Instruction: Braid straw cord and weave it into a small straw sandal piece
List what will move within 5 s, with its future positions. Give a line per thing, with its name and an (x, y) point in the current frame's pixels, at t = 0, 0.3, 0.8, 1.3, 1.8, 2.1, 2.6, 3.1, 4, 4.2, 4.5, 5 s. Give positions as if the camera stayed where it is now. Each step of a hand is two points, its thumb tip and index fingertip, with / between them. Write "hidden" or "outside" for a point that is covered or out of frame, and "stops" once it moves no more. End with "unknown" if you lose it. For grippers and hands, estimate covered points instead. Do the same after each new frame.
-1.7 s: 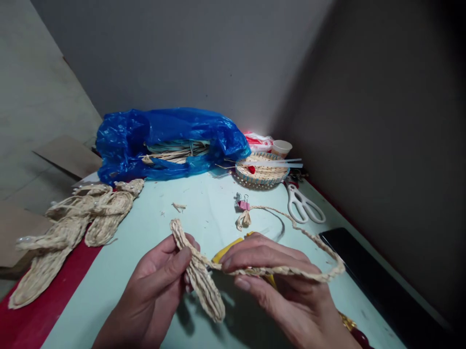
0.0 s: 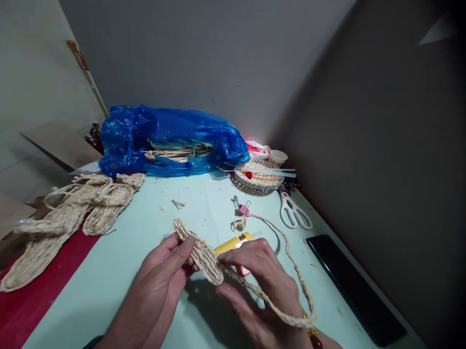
small woven straw sole with braided cord: (200, 254) (204, 252) (213, 288) (224, 291) (217, 307) (216, 310) (213, 320) (228, 274) (230, 283) (228, 283) (229, 277) (223, 281)
left hand: (205, 235)/(203, 224) (205, 235)/(202, 239) (208, 242)/(207, 243) (229, 273)/(224, 277) (217, 261)/(224, 270) (228, 273)/(222, 284) (232, 279)/(221, 298) (235, 278)/(227, 301) (234, 284)/(230, 312) (232, 281)/(225, 311) (232, 278)/(225, 306) (236, 281)/(228, 271)
right hand: (221, 287)/(221, 264) (229, 277)/(243, 257) (257, 298)/(277, 261) (252, 298)/(271, 258) (253, 310)/(264, 264) (251, 314)/(250, 259) (241, 312)/(237, 288) (254, 279)/(246, 243) (244, 305)/(244, 267) (240, 304)/(243, 269) (246, 304)/(244, 248) (244, 283)/(244, 269)

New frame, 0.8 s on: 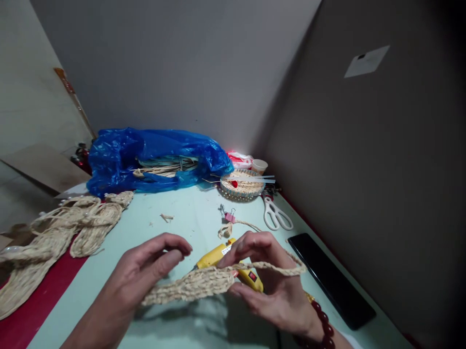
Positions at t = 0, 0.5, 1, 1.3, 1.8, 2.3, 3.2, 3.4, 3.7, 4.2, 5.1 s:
small woven straw sole with braided cord: (192, 286) (203, 289) (197, 303) (196, 307) (195, 316) (208, 275) (211, 283) (210, 283) (209, 278) (205, 282) (199, 287)
left hand: (188, 247)/(189, 250) (209, 273)/(206, 279) (197, 263)/(207, 274) (209, 274)/(205, 286) (213, 279)/(204, 298) (216, 278)/(211, 301) (215, 284)/(213, 311) (214, 282)/(209, 311) (213, 279)/(208, 306) (216, 281)/(211, 274) (205, 279)/(219, 273)
right hand: (229, 290)/(243, 256) (227, 292)/(240, 254) (227, 301)/(236, 261) (225, 304)/(225, 258) (218, 305)/(215, 285) (228, 274)/(223, 245) (220, 299)/(221, 267) (218, 299)/(221, 268) (222, 297)/(221, 250) (221, 280)/(222, 268) (214, 273)/(216, 271)

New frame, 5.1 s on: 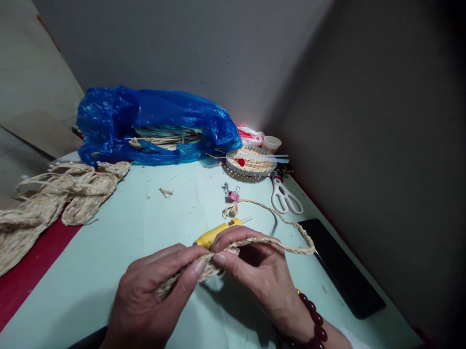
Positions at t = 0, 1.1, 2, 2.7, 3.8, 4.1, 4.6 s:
small woven straw sole with braided cord: (195, 269) (203, 260) (202, 249) (189, 241) (174, 234) (171, 232) (164, 239)
white-handled scissors: (283, 196) (283, 196) (283, 196) (283, 196) (283, 196) (281, 189) (288, 187)
left hand: (203, 260)/(220, 256) (212, 256)/(214, 254) (216, 255)/(206, 243) (199, 241)/(190, 229) unknown
right hand: (214, 256)/(217, 253) (234, 225)/(227, 219) (220, 260)/(216, 263) (205, 280)/(197, 283) (275, 195)/(277, 186) (278, 194)/(283, 186) (293, 191)/(297, 185)

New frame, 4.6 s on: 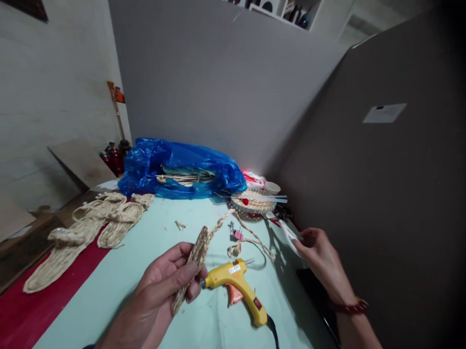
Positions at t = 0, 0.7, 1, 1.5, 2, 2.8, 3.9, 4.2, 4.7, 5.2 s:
small woven straw sole with braided cord: (192, 267) (188, 260) (184, 260) (184, 268) (188, 274) (186, 277) (174, 268) (172, 266) (161, 275) (173, 256)
white-handled scissors: (287, 232) (301, 225) (242, 275) (236, 275) (243, 274) (241, 274) (303, 240) (287, 235) (290, 251) (290, 251)
left hand: (202, 258)/(200, 252) (195, 250)/(195, 247) (194, 250)/(192, 243) (196, 260)/(193, 260) (198, 264)/(197, 270) (203, 264)/(195, 275) unknown
right hand: (292, 236)/(295, 231) (299, 236)/(299, 223) (263, 284)/(250, 258) (263, 288)/(245, 260) (266, 276)/(246, 259) (267, 275)/(248, 261) (291, 227)/(292, 222) (278, 229)/(282, 224) (258, 246)/(257, 234) (254, 279)/(248, 265)

